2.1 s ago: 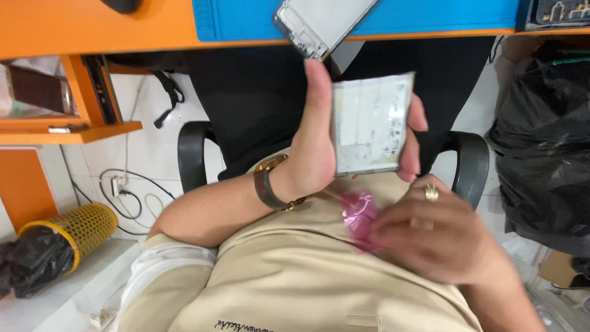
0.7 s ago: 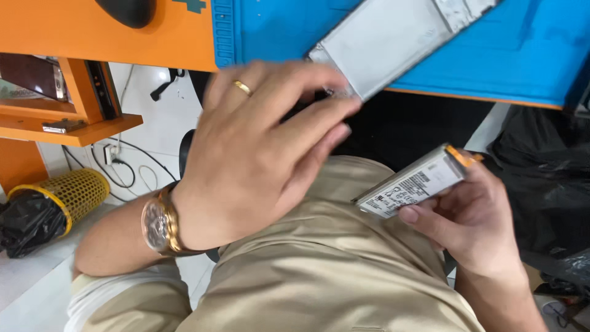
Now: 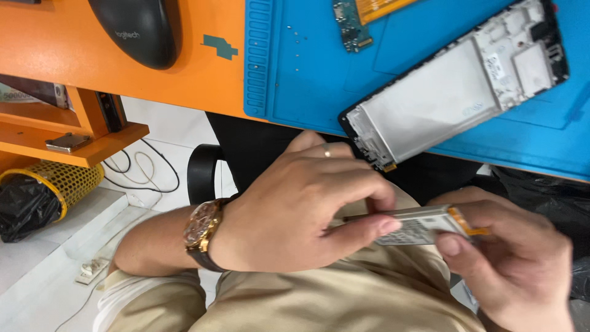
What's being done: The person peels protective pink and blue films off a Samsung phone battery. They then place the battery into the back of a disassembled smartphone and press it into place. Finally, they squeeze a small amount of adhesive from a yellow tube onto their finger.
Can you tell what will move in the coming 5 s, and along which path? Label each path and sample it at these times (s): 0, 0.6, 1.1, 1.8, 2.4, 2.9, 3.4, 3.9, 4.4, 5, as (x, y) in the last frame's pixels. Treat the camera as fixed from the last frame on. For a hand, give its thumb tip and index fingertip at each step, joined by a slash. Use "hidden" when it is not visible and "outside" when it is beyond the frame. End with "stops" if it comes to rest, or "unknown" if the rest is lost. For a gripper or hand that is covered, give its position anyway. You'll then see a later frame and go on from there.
Samsung phone battery: (415, 226) (470, 138) (465, 137) (442, 110) (442, 109) (447, 120) (460, 137) (455, 120) (447, 112) (446, 113)
disassembled smartphone frame: (454, 85) (454, 85) (454, 85) (454, 85) (467, 75) (466, 71) (465, 70) (461, 79) stops
left hand: (394, 225)/(381, 216) (318, 105)/(325, 102) (320, 101)/(333, 98) (391, 155)/(390, 82) (412, 154)/(393, 73) (406, 162)/(390, 71) (365, 94)/(382, 75) (368, 83)/(373, 75) (373, 90)/(375, 82) (371, 101)/(380, 82)
right hand: (443, 244)/(439, 231) (504, 156)/(502, 188) (497, 149)/(503, 144) (464, 126)/(511, 104) (468, 126)/(505, 100) (479, 133)/(526, 113) (522, 153)/(520, 148) (507, 135)/(545, 122) (489, 131)/(525, 110) (482, 133)/(524, 112)

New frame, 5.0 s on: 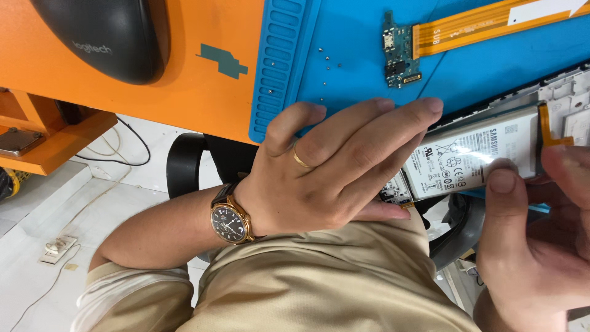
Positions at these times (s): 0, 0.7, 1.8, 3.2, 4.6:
Samsung phone battery: (471, 156) (469, 156) (464, 152) (464, 152) (395, 263)
disassembled smartphone frame: (502, 136) (501, 136) (495, 135) (495, 135) (415, 233)
left hand: (413, 167)/(418, 133) (435, 207)/(416, 130) (437, 248)/(422, 133) (357, 218)/(353, 187) (381, 292)/(377, 282)
right hand: (501, 176)/(549, 164) (497, 178)/(542, 165) (467, 189)/(551, 149) (437, 223)/(400, 220) (446, 243)/(421, 209)

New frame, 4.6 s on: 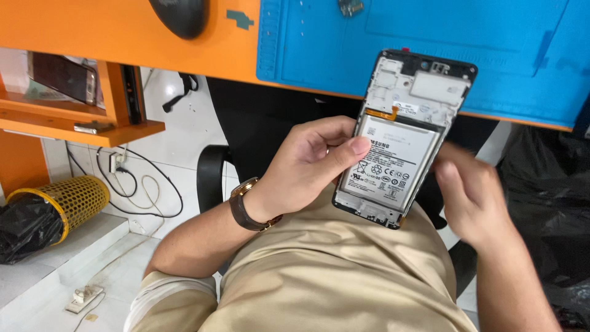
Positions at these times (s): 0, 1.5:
Samsung phone battery: (389, 163) (416, 97)
disassembled smartphone frame: (404, 138) (435, 85)
left hand: (366, 148)/(369, 163) (326, 117)/(326, 129)
right hand: (445, 165)/(420, 155) (434, 112)/(421, 143)

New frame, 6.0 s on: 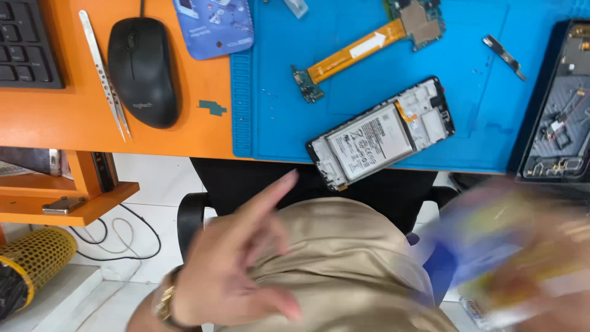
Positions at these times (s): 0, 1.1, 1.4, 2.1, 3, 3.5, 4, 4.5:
yellow adhesive tube: (489, 254) (369, 314) (369, 279) (406, 263) (378, 187) (397, 253) (366, 221) (373, 226)
small blue tube cap: hidden (332, 294) (331, 305) hidden (299, 213) (286, 224) (290, 210) (295, 219)
left hand: (282, 302)/(282, 185) outside/(376, 297) (353, 291)/(366, 278) (281, 239)/(275, 240) (314, 219)/(274, 221) (296, 232)/(292, 210) (300, 221)/(298, 206) (313, 237)/(300, 207)
right hand: (444, 282)/(428, 220) outside (365, 307)/(355, 250) (382, 260)/(364, 235) (352, 207)/(382, 165) (408, 275)/(394, 230) (367, 235)/(372, 208) (371, 257)/(377, 213)

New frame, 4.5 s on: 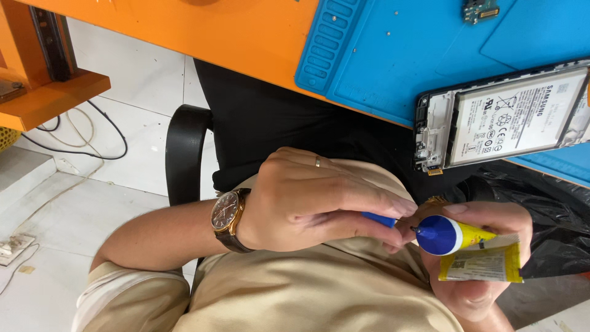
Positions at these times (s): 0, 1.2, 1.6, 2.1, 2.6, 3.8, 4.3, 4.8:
yellow adhesive tube: (470, 244) (471, 245) (466, 242) (479, 245) (487, 255) (483, 258) (484, 259) (458, 251)
small blue tube cap: (379, 219) (388, 228) hidden hidden hidden hidden hidden hidden
left hand: (399, 250)/(402, 210) (399, 252)/(404, 219) (385, 236)/(398, 221) (404, 252)/(408, 239) (413, 256)/(407, 242) (414, 264)/(410, 246) (411, 266)/(409, 248) (424, 275)/(411, 238)
right hand: (482, 299)/(463, 220) (483, 298)/(463, 222) (468, 293)/(464, 217) (446, 260)/(480, 224) (457, 267)/(490, 238) (454, 273)/(486, 238) (452, 272)/(485, 239) (427, 270)/(445, 226)

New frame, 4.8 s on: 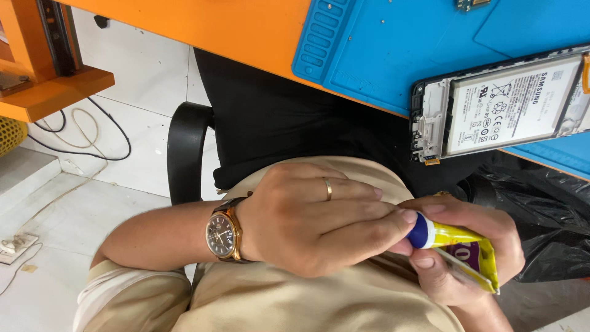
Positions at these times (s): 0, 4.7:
left hand: (416, 257)/(403, 223) (422, 315)/(430, 261)

